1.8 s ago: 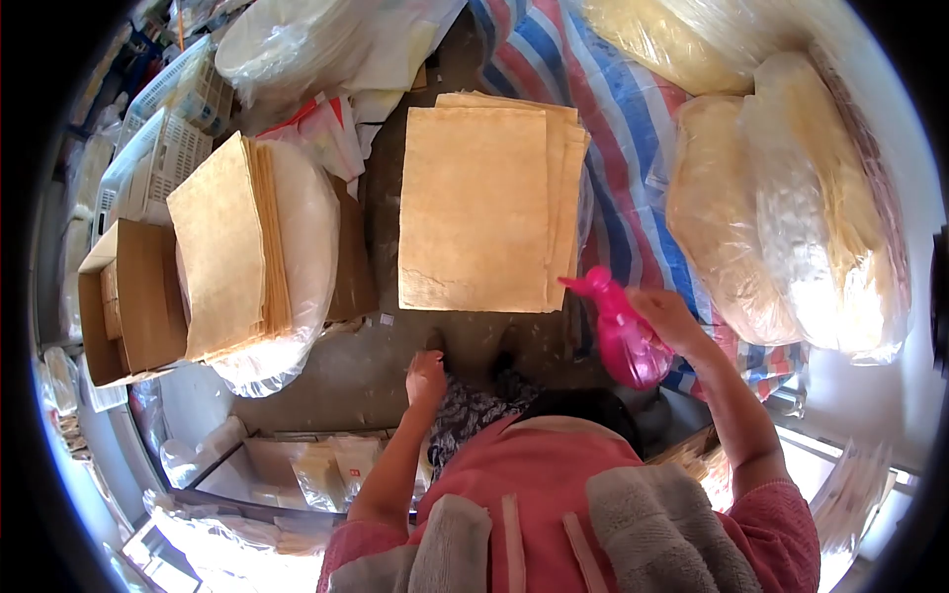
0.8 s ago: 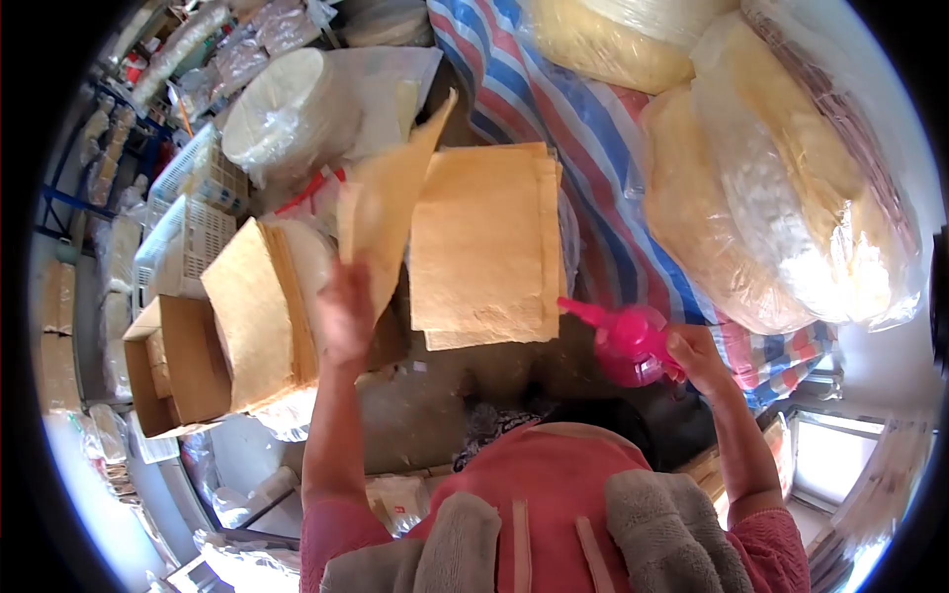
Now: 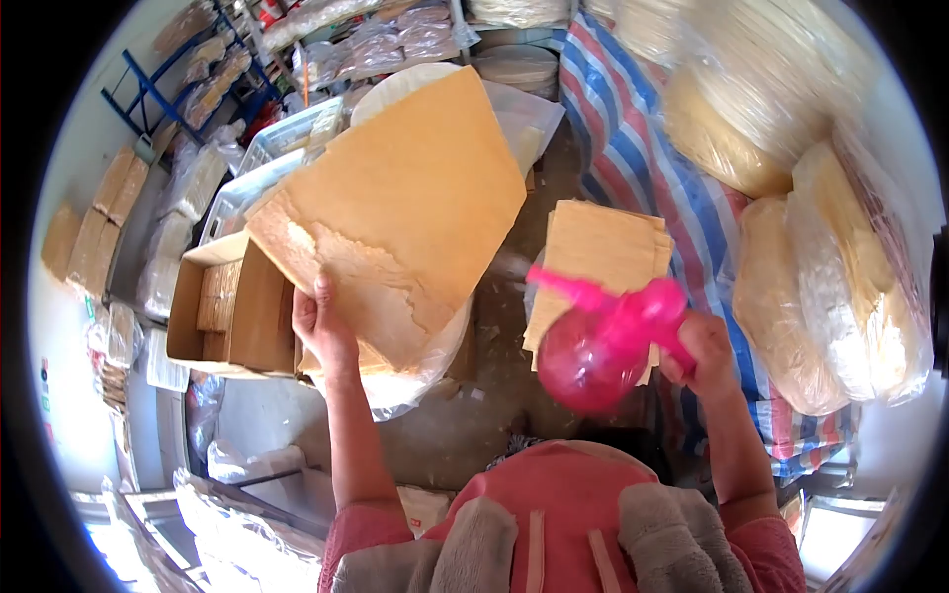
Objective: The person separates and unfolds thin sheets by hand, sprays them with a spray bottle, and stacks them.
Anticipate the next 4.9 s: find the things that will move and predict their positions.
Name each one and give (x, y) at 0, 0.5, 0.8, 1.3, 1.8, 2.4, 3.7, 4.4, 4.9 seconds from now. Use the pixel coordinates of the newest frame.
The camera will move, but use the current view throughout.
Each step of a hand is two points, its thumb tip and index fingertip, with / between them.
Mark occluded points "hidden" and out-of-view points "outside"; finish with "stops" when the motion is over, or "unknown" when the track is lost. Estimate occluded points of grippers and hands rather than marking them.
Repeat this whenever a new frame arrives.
pink spray bottle: (601, 345) (616, 361) (659, 380) (668, 387) (670, 395) (667, 397) (712, 356) (728, 363) (732, 368)
thin tan sheet with wrinkled patch: (393, 215) (343, 287) (347, 290) (353, 288) (324, 262) (352, 284) (405, 275) stops
thin tan sheet: (598, 259) (598, 259) (598, 259) (598, 259) (598, 259) (598, 259) (600, 283) (592, 303) (568, 215)
left hand: (319, 277)/(323, 262) (308, 343)/(316, 343) (323, 352)/(330, 354) (330, 357)/(338, 356) (306, 343)/(312, 342) (329, 353)/(340, 353) (535, 342)/(527, 342) (578, 373)/(596, 347) (538, 258)/(540, 245)
right hand: (680, 322)/(669, 350) (679, 334)/(661, 358) (722, 353)/(705, 364) (733, 365)/(711, 381) (731, 372)/(708, 387) (728, 373)/(706, 386) (739, 324)/(727, 346) (756, 344)/(744, 367) (769, 362)/(757, 389)

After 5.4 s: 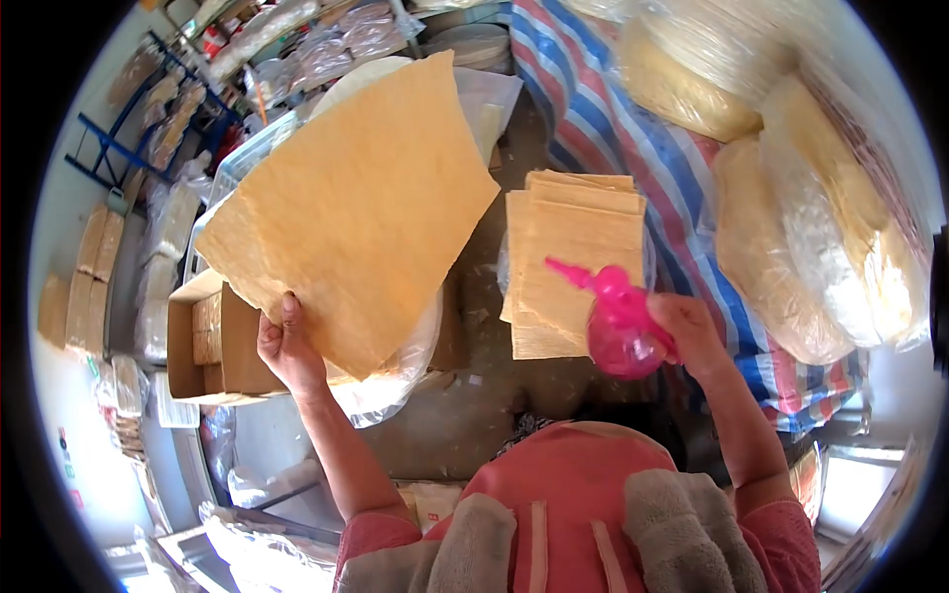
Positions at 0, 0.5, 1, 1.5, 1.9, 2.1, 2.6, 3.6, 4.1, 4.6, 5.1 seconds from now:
pink spray bottle: (623, 326) (457, 315) (604, 344) (665, 337) (707, 337) (700, 349) (715, 341) (686, 327) (652, 305) (647, 339) (648, 349)
thin tan sheet: (356, 219) (289, 284) (326, 297) (330, 293) (330, 293) (330, 293) (330, 293) (330, 293) (330, 293) hidden hidden
thin tan sheet: (575, 267) (575, 267) (575, 267) (575, 267) (584, 272) (588, 269) (585, 268) (564, 279) (517, 265) (321, 293) (330, 292)
left hand: (287, 298)/(288, 284) (264, 356)/(264, 349) (316, 363)/(311, 360) (434, 338)/(430, 332) (561, 329)/(559, 332) (560, 324)/(561, 324) (548, 307)/(546, 306) (494, 332)/(474, 334) (458, 307)/(448, 299) (295, 352)/(292, 354) (296, 357)/(282, 367)
right hand: (661, 294)/(646, 323) (509, 269)/(500, 308) (661, 301)/(641, 331) (680, 300)/(677, 323) (731, 303)/(721, 330) (713, 317)/(713, 345) (743, 324)/(738, 350) (688, 304)/(688, 323) (686, 261)/(673, 285) (693, 291)/(676, 316) (671, 311)/(669, 346)

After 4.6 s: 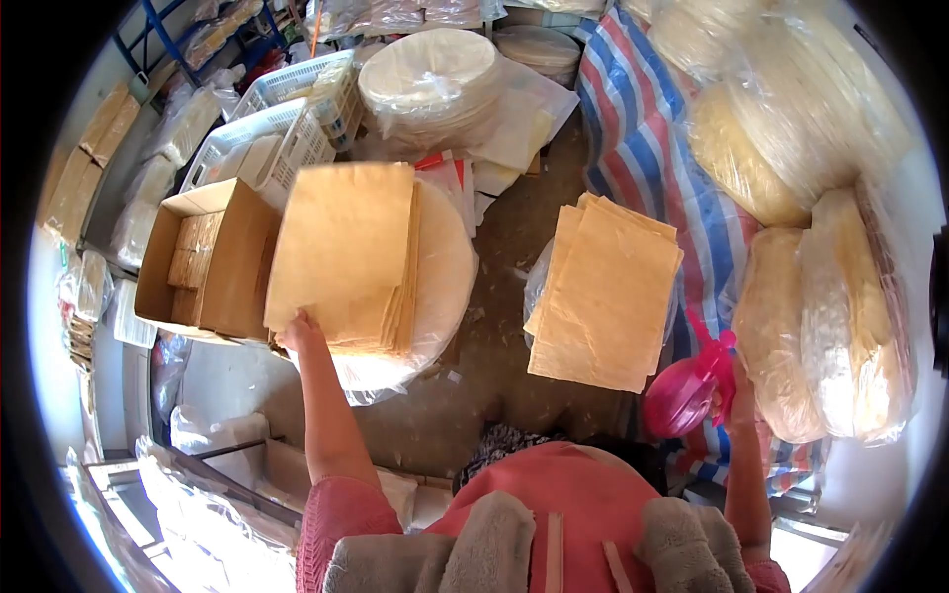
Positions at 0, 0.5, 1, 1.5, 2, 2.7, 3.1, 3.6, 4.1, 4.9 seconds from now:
pink spray bottle: (688, 388) (687, 397) (721, 362) (722, 377) (740, 394) (705, 380) (709, 353) (685, 383) (671, 398) (710, 397)
thin tan sheet: (608, 294) (608, 294) (616, 297) (628, 294) (654, 279) (600, 311) (598, 286) (330, 233) (354, 251) (354, 251)
left hand: (298, 306)/(292, 308) (297, 313)/(277, 319) (571, 335)/(568, 331) (603, 312)/(595, 319) (632, 340)/(642, 330) (525, 336)/(516, 331) (525, 318)/(516, 304) (283, 314)/(278, 311) (296, 322)/(277, 327) (540, 374)/(530, 364)
right hand: (739, 357)/(718, 374) (715, 369)/(704, 399) (761, 339)/(744, 353) (745, 357)/(734, 380) (767, 379)/(752, 395) (712, 363)/(707, 381) (746, 327)/(732, 343) (738, 350)/(718, 369) (700, 368)/(687, 391) (718, 365)/(717, 389)

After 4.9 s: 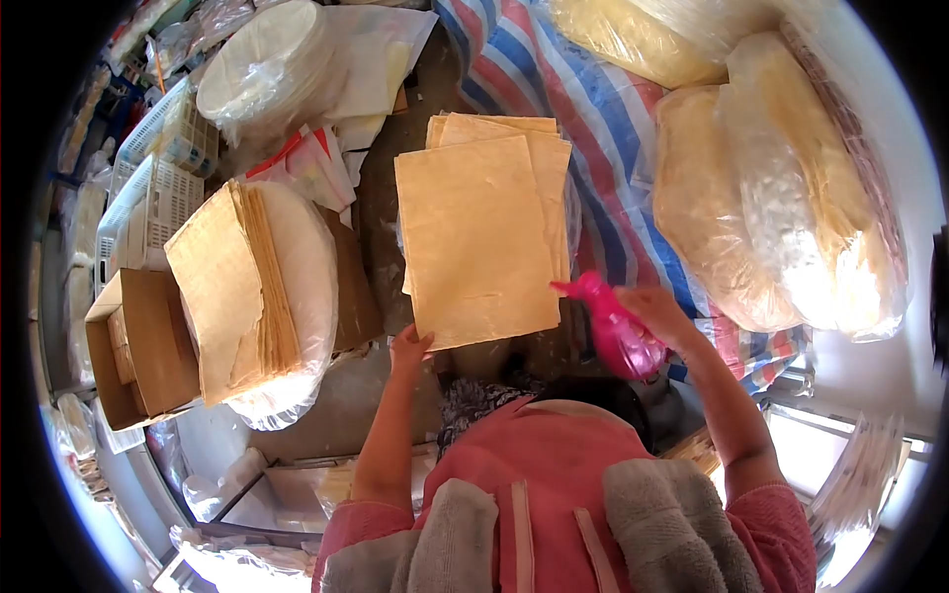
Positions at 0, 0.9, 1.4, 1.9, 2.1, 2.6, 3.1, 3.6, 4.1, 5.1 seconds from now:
pink spray bottle: (621, 332) (662, 334) (617, 297) (341, 388) (354, 395) (524, 356) (576, 345) (633, 297) (611, 301) (672, 288)
thin tan sheet: (477, 242) (454, 173) (212, 197) (131, 287) (122, 297) (208, 294) (220, 291) (220, 291) (220, 291) hidden
thin tan sheet: hidden (494, 222) (494, 222) (494, 222) (494, 222) (494, 222) (494, 222) (490, 218) (493, 233) (316, 163)
left hand: (434, 336)/(423, 327) (397, 270)/(400, 248) (151, 355)/(153, 322) (116, 404)/(118, 382) (125, 403)/(125, 389) (218, 368)/(217, 364) (222, 376)/(205, 381) (419, 290)/(408, 290) (498, 338)/(500, 296) (193, 274)/(203, 247)
right hand: (622, 290)/(630, 319) (684, 315)/(680, 342) (719, 275)/(681, 304) (468, 346)/(440, 389) (391, 345)/(398, 382) (595, 311)/(565, 333) (578, 305)/(582, 321) (672, 256)/(658, 286) (638, 273)/(627, 295) (774, 279)/(735, 305)

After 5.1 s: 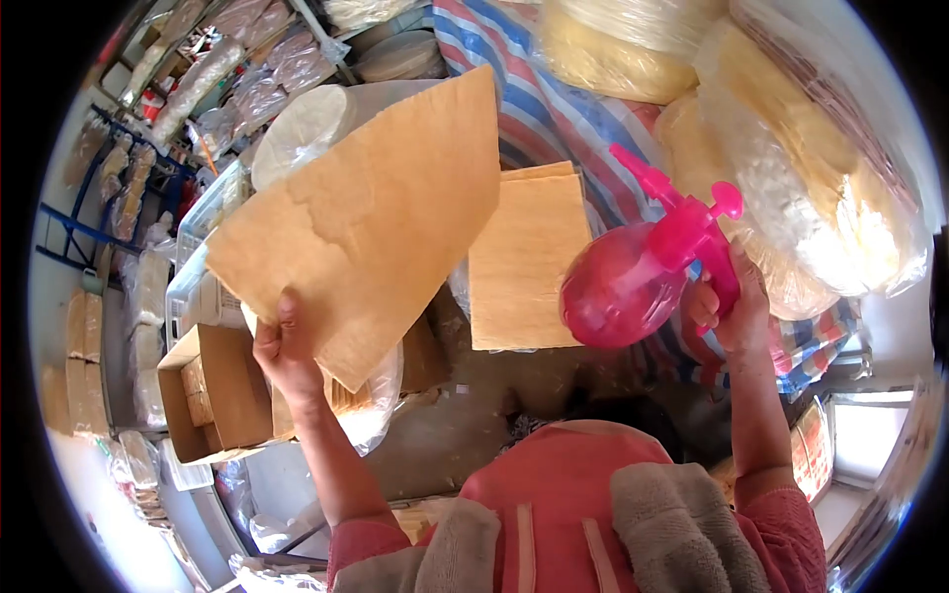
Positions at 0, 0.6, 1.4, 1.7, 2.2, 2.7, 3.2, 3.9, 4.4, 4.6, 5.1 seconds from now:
pink spray bottle: (641, 274) (383, 366) (586, 338) (600, 338) (657, 308) (641, 294) (639, 311) (391, 388) (473, 355) (541, 346) (597, 330)
thin tan sheet: (363, 225) (224, 328) (295, 341) (294, 342) (294, 342) (294, 342) (294, 342) hidden hidden hidden hidden
thin tan sheet: (526, 264) (526, 264) (526, 264) (526, 264) (528, 264) (529, 263) (419, 213) (234, 317) (281, 347) (295, 342) (295, 341)
left hand: (286, 298)/(291, 283) (192, 397)/(194, 381) (287, 405)/(292, 408) (341, 381)/(314, 379) (484, 344)/(477, 345) (551, 338)/(555, 309) (381, 274)/(380, 263) (217, 389)/(211, 377) (276, 409)/(275, 404) (295, 408)/(290, 409) (437, 349)/(420, 334)
right hand: (733, 243)/(703, 276) (437, 312)/(434, 350) (619, 290)/(606, 318) (595, 305)/(607, 318) (664, 273)/(666, 299) (664, 258)/(663, 287) (673, 296)/(679, 323) (428, 345)/(440, 368) (498, 306)/(492, 334) (580, 295)/(559, 320) (597, 287)/(607, 310)

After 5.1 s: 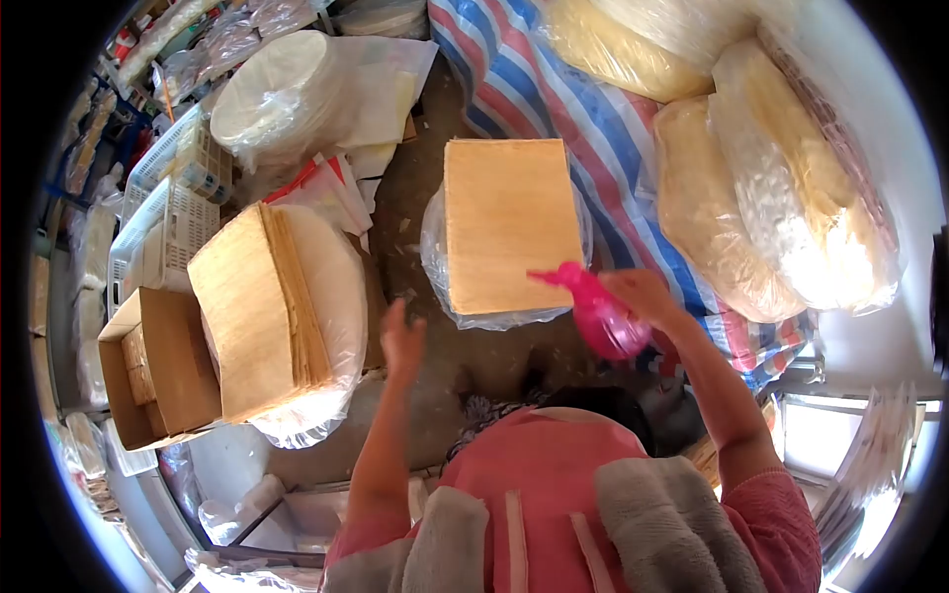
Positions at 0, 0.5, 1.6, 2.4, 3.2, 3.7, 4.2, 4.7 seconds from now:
pink spray bottle: (607, 316) (659, 310) (614, 320) (661, 314) (659, 318) (636, 320) (647, 322) (657, 316)
thin tan sheet: (510, 225) (516, 224) (535, 215) (539, 217) (496, 260) (496, 260) (498, 259) (488, 264)
left hand: (413, 324)/(393, 306) (468, 301)/(452, 300) (526, 282)/(508, 254) (524, 281)/(535, 266) (434, 298)/(438, 293) (460, 311)/(434, 291) (513, 278)/(523, 272) (441, 302)/(436, 302)
right hand: (613, 271)/(616, 296) (672, 273)/(666, 298) (630, 296)/(622, 316) (684, 295)/(670, 311) (690, 292)/(677, 309) (659, 293)/(651, 318) (675, 297)/(663, 315) (686, 289)/(673, 306)

